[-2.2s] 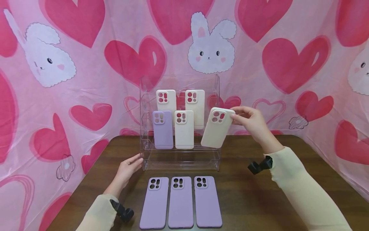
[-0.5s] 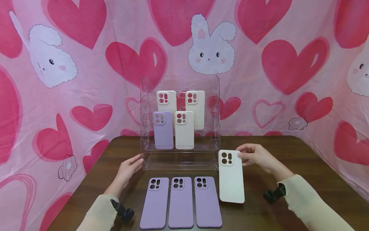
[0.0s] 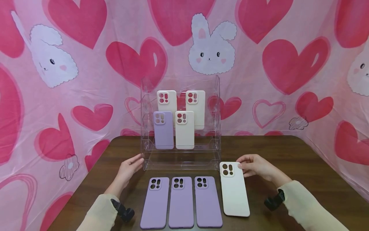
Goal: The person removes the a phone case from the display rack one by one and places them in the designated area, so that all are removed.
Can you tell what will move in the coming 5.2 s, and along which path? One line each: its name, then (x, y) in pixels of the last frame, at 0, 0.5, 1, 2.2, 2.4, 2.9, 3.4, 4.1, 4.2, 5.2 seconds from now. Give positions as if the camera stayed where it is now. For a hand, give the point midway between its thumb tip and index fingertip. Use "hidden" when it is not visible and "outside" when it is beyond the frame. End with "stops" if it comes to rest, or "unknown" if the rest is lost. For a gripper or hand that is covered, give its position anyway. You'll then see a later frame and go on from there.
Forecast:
cream phone case: (234, 188) (235, 195) (235, 198) stops
right hand: (238, 166) (236, 174) (235, 178) (235, 179) (236, 174) (234, 154) (229, 135) (209, 118) (207, 118) (192, 115)

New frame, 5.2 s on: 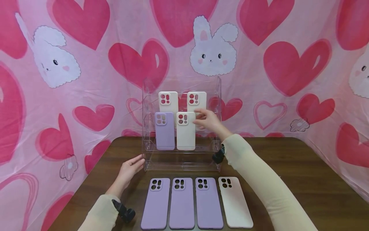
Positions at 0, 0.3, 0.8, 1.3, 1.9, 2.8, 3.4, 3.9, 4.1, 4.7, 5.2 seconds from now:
cream phone case: (186, 131) (186, 131) (185, 132) (187, 132) (192, 127) (205, 138) (219, 150) (231, 161) (236, 165) (251, 180) (260, 192)
right hand: (193, 116) (191, 116) (192, 117) (194, 118) (202, 113) (215, 121) (228, 131) (239, 141) (244, 145) (257, 160) (263, 172)

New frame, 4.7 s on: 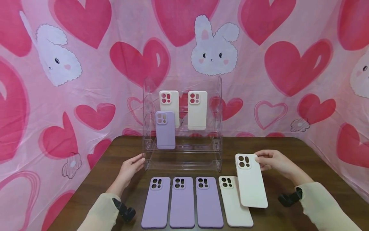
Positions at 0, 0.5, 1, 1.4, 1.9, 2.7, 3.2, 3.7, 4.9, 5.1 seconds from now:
cream phone case: (251, 180) (261, 192) (262, 198) (261, 200) (262, 199) (259, 202) stops
right hand: (257, 160) (263, 172) (260, 180) (260, 181) (260, 181) (251, 155) (236, 131) (218, 117) (179, 108) (174, 112)

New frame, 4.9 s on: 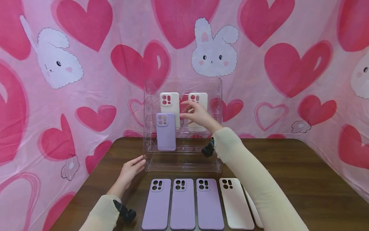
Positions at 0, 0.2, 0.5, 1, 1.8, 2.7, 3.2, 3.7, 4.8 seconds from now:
purple phone case: (166, 132) (166, 132) (166, 132) (166, 132) (165, 133) (180, 127) (192, 132) (205, 134) (243, 149)
right hand: (180, 110) (174, 113) (172, 117) (170, 118) (169, 120) (189, 114) (203, 118) (218, 120) (257, 134)

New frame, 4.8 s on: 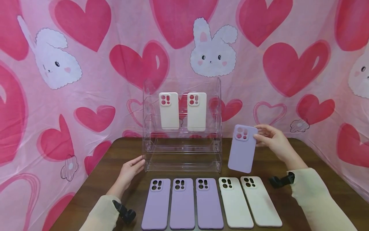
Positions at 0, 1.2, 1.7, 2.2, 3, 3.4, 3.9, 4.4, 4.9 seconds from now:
purple phone case: (243, 148) (277, 177) (285, 190) (287, 198) (287, 200) (284, 201) stops
right hand: (256, 133) (284, 158) (288, 171) (285, 179) (286, 180) (283, 166) (269, 138) (245, 118) (225, 101)

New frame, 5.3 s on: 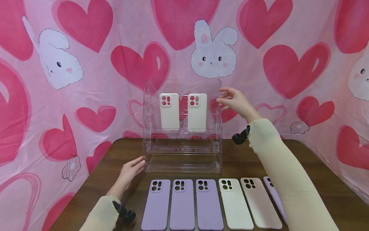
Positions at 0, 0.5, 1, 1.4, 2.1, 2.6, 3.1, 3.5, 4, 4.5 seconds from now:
cream phone case: (197, 112) (197, 112) (196, 113) (194, 113) (195, 113) (201, 106) (217, 106) (232, 111) (241, 121) (244, 137)
right hand: (218, 94) (208, 95) (204, 97) (202, 101) (202, 104) (210, 98) (227, 99) (243, 103) (253, 113) (255, 129)

